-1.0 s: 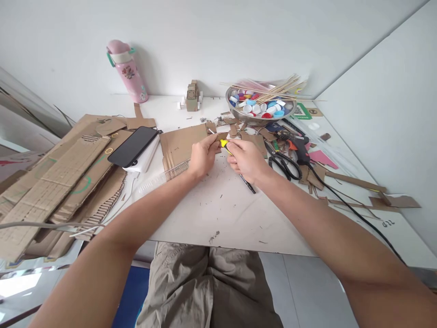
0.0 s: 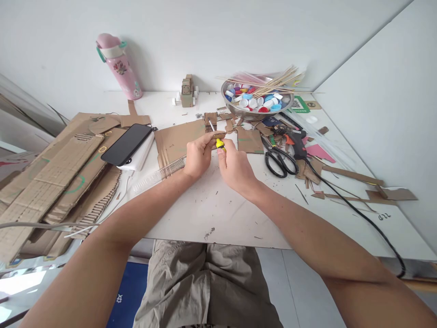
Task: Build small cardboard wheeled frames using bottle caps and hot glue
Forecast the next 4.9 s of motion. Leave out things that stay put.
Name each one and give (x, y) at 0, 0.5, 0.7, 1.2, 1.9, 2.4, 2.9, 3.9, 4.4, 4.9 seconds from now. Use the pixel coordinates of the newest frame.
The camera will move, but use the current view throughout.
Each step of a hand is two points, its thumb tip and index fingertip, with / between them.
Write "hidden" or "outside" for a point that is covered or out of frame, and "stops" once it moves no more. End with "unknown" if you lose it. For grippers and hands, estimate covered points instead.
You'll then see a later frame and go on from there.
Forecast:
yellow and black screwdriver: (219, 143) (218, 143) (221, 139) (218, 143) (217, 142) (239, 134) (243, 130) (233, 137) stops
small pierced cardboard piece: (218, 136) (217, 136) (216, 131) (216, 134) (215, 134) (201, 125) (222, 140) (220, 141) (220, 141) (213, 133)
small pierced cardboard piece: (216, 135) (215, 135) (215, 130) (214, 133) (214, 133) (199, 123) (204, 141) (214, 142) (216, 141) (211, 131)
left hand: (214, 139)/(225, 138) (213, 140)/(224, 138) (211, 133)/(221, 132) (210, 136)/(222, 133) (209, 135)/(219, 135) (198, 121)/(195, 129) (204, 127)/(206, 128) (225, 146)/(229, 144) (223, 144)/(219, 137) (217, 133)/(219, 136)
right hand: (213, 149)/(210, 144) (213, 151)/(209, 142) (214, 146)/(213, 140) (212, 150)/(208, 146) (212, 148)/(208, 148) (218, 139)/(229, 143) (219, 137)/(229, 138) (221, 145)/(220, 144) (222, 143)/(223, 143) (221, 140)/(222, 136)

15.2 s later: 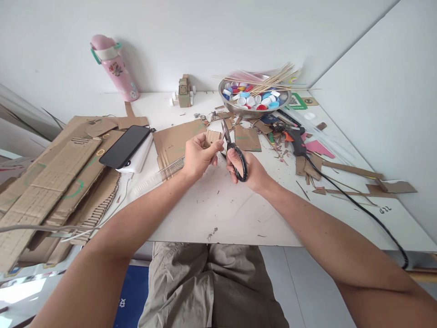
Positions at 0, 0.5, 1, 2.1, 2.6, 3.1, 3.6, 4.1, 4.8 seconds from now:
black-handled scissors: (232, 151) (256, 142) (259, 147) stops
small pierced cardboard piece: (212, 138) (210, 136) (218, 139) (218, 134) (220, 134) (223, 134) (224, 135) stops
small pierced cardboard piece: (212, 136) (210, 134) (217, 137) (217, 132) (220, 133) (222, 133) (223, 134) stops
thin pale pink straw: (221, 137) (221, 135) (227, 139) (224, 145) (225, 145) (226, 146) (225, 144) (228, 144) (229, 145)
left hand: (224, 140)/(215, 145) (223, 135)/(213, 140) (228, 145)/(220, 147) (216, 138)/(221, 132) (219, 141)/(226, 129) (219, 140)/(227, 135) (219, 139)/(229, 135) (219, 141)/(232, 131) (223, 143)/(232, 132)
right hand: (225, 145)/(229, 162) (242, 146)/(254, 155) (212, 155)/(217, 141) (225, 152)/(224, 158) (223, 151)/(221, 161) (218, 145)/(227, 159) (220, 147)/(225, 158) (223, 143)/(227, 160) (225, 143)/(227, 160)

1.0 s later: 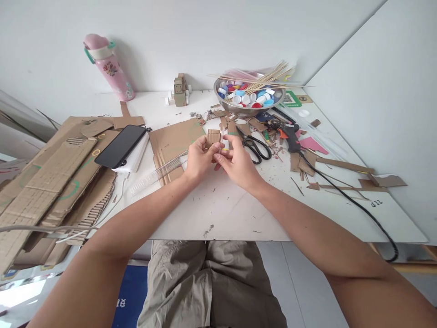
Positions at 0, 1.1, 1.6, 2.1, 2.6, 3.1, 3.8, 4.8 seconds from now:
small pierced cardboard piece: (214, 138) (214, 132) (216, 133) (218, 132) (219, 133) (221, 132) (222, 134) (227, 138)
small pierced cardboard piece: (213, 136) (213, 130) (215, 132) (218, 131) (219, 132) (220, 131) (222, 133) (225, 136)
left hand: (224, 144)/(216, 145) (212, 137)/(217, 130) (215, 139)/(222, 127) (215, 138)/(223, 133) (215, 138)/(224, 133) (215, 139)/(227, 129) (218, 141)/(227, 130) (222, 144)/(232, 133)
right hand: (208, 153)/(213, 140) (221, 151)/(220, 156) (219, 149)/(217, 159) (213, 143)/(223, 157) (216, 146)/(221, 156) (219, 142)/(223, 158) (220, 141)/(223, 158) (220, 144)/(220, 153)

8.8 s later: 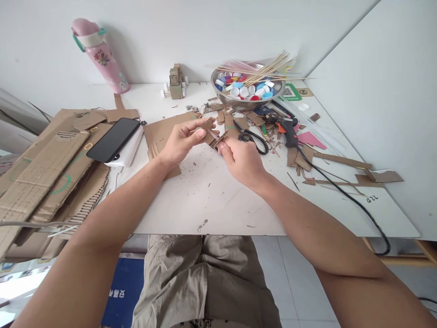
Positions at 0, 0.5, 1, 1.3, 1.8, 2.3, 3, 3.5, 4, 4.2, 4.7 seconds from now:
small pierced cardboard piece: (221, 138) (220, 138) (220, 135) (222, 138) (226, 137) (225, 135) (226, 137) (226, 135) (230, 132) (228, 135) (226, 139)
small pierced cardboard piece: (208, 125) (211, 130) (204, 131) (202, 132) (207, 128) (207, 126) (206, 133) (210, 125) (220, 137) (221, 138) (222, 140)
left hand: (206, 132)/(215, 124) (211, 138)/(215, 131) (217, 146)/(211, 130) (222, 149)/(217, 136) (209, 132)/(228, 136) (210, 132)/(224, 133) (227, 151)/(226, 132) (217, 140)/(222, 119) (225, 149)/(225, 129) (227, 151)/(227, 130) (231, 154)/(234, 132)
right hand: (214, 142)/(217, 155) (213, 144)/(214, 154) (210, 143)/(218, 154) (214, 138)/(220, 155) (219, 136)/(228, 153) (215, 138)/(222, 150) (215, 140)/(227, 155) (217, 135)/(227, 152) (222, 139)/(217, 141) (223, 140)/(217, 145) (223, 141)/(219, 146)

